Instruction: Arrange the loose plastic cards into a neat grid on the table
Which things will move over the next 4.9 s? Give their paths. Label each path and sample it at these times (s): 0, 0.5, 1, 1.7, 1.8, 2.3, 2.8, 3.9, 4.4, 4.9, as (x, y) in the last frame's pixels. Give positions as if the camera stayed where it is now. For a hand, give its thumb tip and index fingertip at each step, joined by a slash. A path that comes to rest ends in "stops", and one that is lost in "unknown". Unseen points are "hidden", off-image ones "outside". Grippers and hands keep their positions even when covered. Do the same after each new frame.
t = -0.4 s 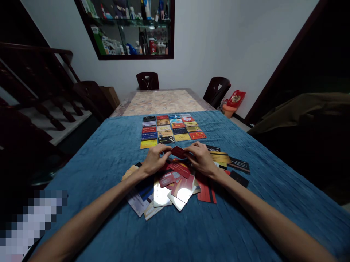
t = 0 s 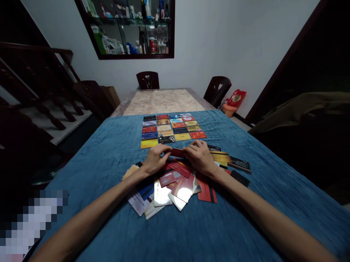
dark red plastic card: (177, 153) (177, 149) (176, 148) (168, 142) (167, 140) (153, 129) (145, 125) (146, 128) stops
left hand: (169, 152)/(172, 151) (167, 148)/(170, 147) (166, 149)/(169, 144) (162, 149)/(166, 136) (161, 149)/(164, 135) (149, 138)/(152, 126) (142, 131)/(144, 123) (144, 134)/(147, 133) (143, 133)/(147, 134) unknown
right hand: (184, 152)/(182, 152) (185, 154)/(182, 143) (185, 152)/(182, 144) (179, 149)/(175, 140) (177, 148)/(173, 138) (165, 135)/(160, 127) (156, 129)/(153, 125) (155, 131)/(154, 130) stops

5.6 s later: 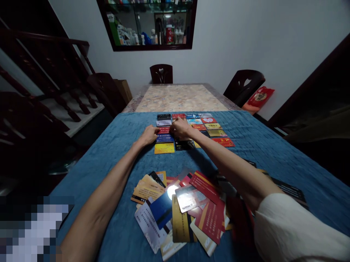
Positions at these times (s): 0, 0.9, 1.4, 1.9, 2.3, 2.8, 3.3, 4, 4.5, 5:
gold plastic card: (263, 180) (263, 180) (263, 180) (263, 180) (263, 180) (262, 178) (268, 179) (272, 174) (271, 179) (269, 174)
left hand: (155, 135)/(160, 135) (156, 131)/(160, 129) (166, 129)/(170, 131) (194, 144)/(196, 148) (220, 164)/(221, 168) (237, 176)/(235, 175) (237, 175)/(235, 175) (242, 176)/(243, 168) (240, 171)/(238, 170) (230, 163)/(232, 165)
right hand: (172, 132)/(170, 132) (187, 131)/(186, 134) (206, 141)/(204, 143) (238, 156)/(235, 156) (260, 169)/(251, 164) (262, 180)/(250, 168) (256, 167)/(252, 164) (259, 157)/(248, 157) (252, 163)/(243, 166) (260, 158)/(247, 167)

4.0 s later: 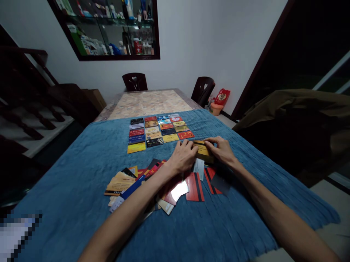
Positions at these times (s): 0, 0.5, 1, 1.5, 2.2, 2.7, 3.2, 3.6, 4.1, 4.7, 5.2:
gold plastic card: (202, 149) (201, 152) (197, 149) (196, 145) (194, 146) (193, 148) (190, 145) (189, 143) (187, 141) (180, 139) (170, 141)
left hand: (195, 157)/(196, 152) (193, 154)/(193, 154) (186, 149)/(188, 152) (183, 147)/(189, 149) (184, 146)/(188, 145) (186, 148)/(188, 148) (179, 143)/(182, 144) (179, 140)/(182, 140) (175, 141)/(180, 135) (170, 146)/(176, 134) (162, 149)/(167, 138)
right hand: (205, 142)/(200, 144) (200, 146)/(197, 151) (201, 141)/(199, 150) (200, 150)/(196, 148) (201, 144)/(198, 144) (197, 146)/(195, 145) (195, 149)/(193, 139) (196, 147)/(193, 136) (193, 146)/(190, 134) (186, 145)/(182, 133) (177, 147)/(173, 136)

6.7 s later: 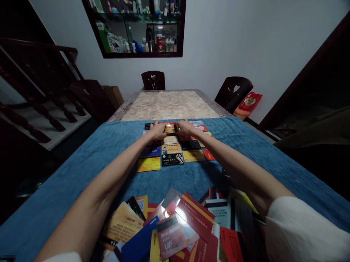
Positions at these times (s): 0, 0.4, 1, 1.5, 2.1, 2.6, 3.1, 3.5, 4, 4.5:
left hand: (164, 134)/(166, 131) (164, 136)/(166, 133) (164, 136)/(165, 133) (162, 136)/(165, 133) (161, 136)/(165, 134) (161, 136)/(165, 134) (161, 138)/(165, 136) (161, 139)/(164, 137) (162, 135)/(165, 133) (169, 139)/(173, 138)
right hand: (178, 133)/(175, 129) (178, 135)/(174, 131) (178, 134)/(174, 131) (175, 134)/(174, 130) (174, 134)/(174, 129) (177, 135)/(175, 132) (178, 135)/(175, 132) (177, 134)/(176, 131) (182, 134)/(178, 130) (196, 142)/(190, 139)

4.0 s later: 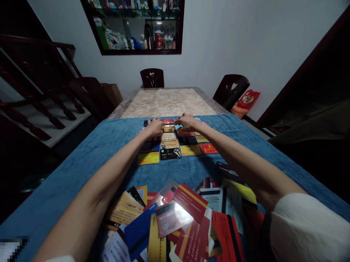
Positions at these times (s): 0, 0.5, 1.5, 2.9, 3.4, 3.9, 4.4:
dark red plastic card with gold stripe: (190, 202) (190, 202) (190, 202) (193, 202) (196, 183) (197, 179) (204, 176)
left hand: (161, 131)/(163, 130) (167, 135)/(171, 134) (187, 159)/(189, 153) (183, 202)/(185, 203) (178, 180)/(186, 187) (183, 175)/(190, 177) (191, 180)/(195, 182)
right hand: (180, 130)/(176, 127) (193, 137)/(188, 135) (224, 170)/(216, 165) (200, 221)/(194, 203) (208, 189)/(201, 187) (208, 188)/(203, 186) (216, 183)/(211, 182)

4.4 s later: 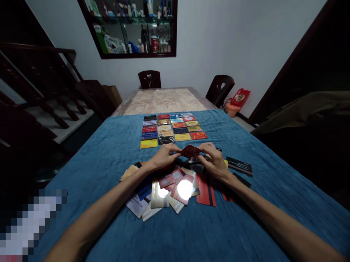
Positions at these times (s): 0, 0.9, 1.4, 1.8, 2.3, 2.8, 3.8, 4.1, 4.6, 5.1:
dark red plastic card with gold stripe: (190, 151) (182, 153) (182, 153) (182, 151) (182, 149) (183, 148) (169, 141) (159, 135) (150, 128) (149, 129)
left hand: (181, 154)/(184, 156) (179, 154)/(181, 154) (175, 153)/(178, 153) (174, 150)/(177, 149) (173, 148)/(177, 147) (172, 149)/(177, 142) (161, 147)/(165, 138) (152, 140)/(155, 132) (143, 132)/(145, 130) (142, 132)/(145, 131)
right hand: (197, 153)/(194, 153) (187, 153)/(184, 152) (189, 155)/(182, 149) (190, 153)/(183, 145) (191, 152)/(186, 144) (190, 152)/(186, 142) (177, 147)/(171, 136) (167, 138)/(163, 134) (157, 131)/(155, 130) (156, 130)/(154, 129)

